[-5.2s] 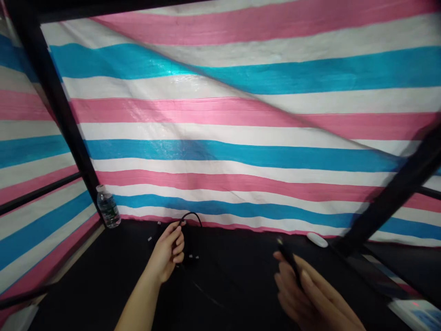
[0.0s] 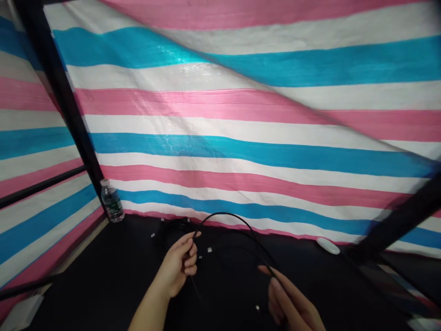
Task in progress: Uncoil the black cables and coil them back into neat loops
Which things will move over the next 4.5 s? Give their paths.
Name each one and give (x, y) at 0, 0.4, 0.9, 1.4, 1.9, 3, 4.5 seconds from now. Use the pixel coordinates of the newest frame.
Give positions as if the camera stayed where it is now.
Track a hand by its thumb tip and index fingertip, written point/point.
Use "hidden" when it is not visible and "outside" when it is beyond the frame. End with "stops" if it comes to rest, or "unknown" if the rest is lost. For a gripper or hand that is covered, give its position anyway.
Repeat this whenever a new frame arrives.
single black cable: (234, 230) (236, 257) (225, 254) (213, 248) (219, 259) (201, 233) (230, 276)
left hand: (196, 239)/(200, 234) (209, 246)/(217, 253) (205, 244)/(199, 257) (192, 236)/(180, 253) (208, 248)/(198, 256) (174, 228)/(184, 237) unknown
right hand: (269, 276)/(257, 263) (223, 252)/(211, 248) (228, 240)/(231, 249) (217, 239)/(220, 248) (223, 241)/(231, 256) (217, 224)/(211, 225) (226, 251)/(226, 254)

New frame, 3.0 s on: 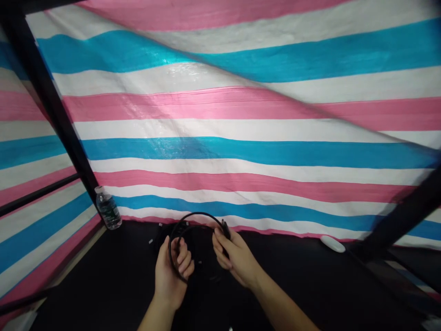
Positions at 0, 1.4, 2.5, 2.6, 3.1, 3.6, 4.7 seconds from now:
single black cable: (198, 239) (231, 283) (230, 272) (226, 267) (213, 260) (210, 254) (231, 293)
right hand: (214, 229)/(208, 229) (226, 256)/(225, 259) (224, 247)/(220, 236) (223, 246)/(218, 228) (220, 244)/(225, 249) (212, 233)/(225, 249) (210, 271)/(215, 262)

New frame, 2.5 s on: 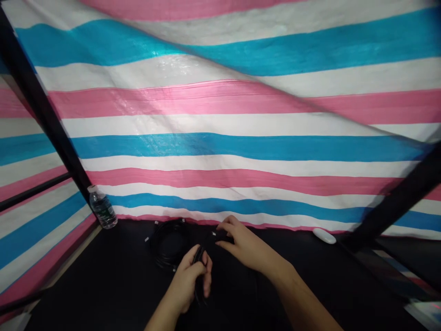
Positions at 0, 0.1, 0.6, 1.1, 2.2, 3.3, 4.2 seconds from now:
single black cable: (224, 267) (220, 262) (207, 256) (204, 249) (225, 287) (196, 253) (189, 240)
left hand: (208, 270)/(208, 265) (206, 266)/(206, 263) (196, 248)/(191, 267) (191, 238)/(186, 248) (218, 273)/(212, 245) (165, 233)/(172, 239) (157, 236)/(159, 243)
right hand: (218, 242)/(214, 232) (218, 242)/(213, 224) (214, 240)/(219, 244) (206, 229)/(219, 244) (205, 267)/(210, 258) (211, 222)/(210, 239) (208, 221)/(207, 235)

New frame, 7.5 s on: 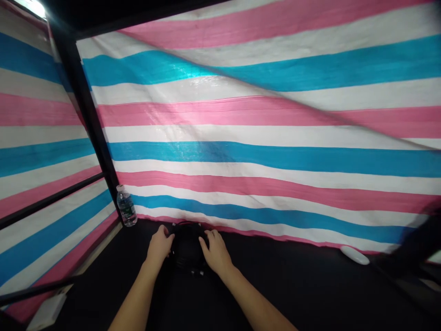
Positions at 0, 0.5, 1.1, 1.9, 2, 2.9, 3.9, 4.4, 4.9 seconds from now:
bundle of coiled black cables: (186, 249) (186, 249) (187, 248) (187, 245) (187, 246) (194, 253) (263, 272) (259, 269) (265, 262)
left hand: (173, 234)/(171, 235) (168, 232)/(165, 240) (193, 280)/(193, 261) (186, 282)/(195, 249) (182, 281)/(193, 249) (200, 284)/(203, 277) (250, 246)/(248, 245) (249, 283)/(240, 273) (245, 279)/(252, 280)
right hand: (203, 238)/(202, 232) (204, 234)/(204, 231) (240, 253)/(240, 253) (247, 253)/(246, 253) (247, 253)/(247, 253) (251, 251)/(251, 249) (316, 240)/(316, 240) (255, 268)/(259, 263) (255, 278)/(251, 270)

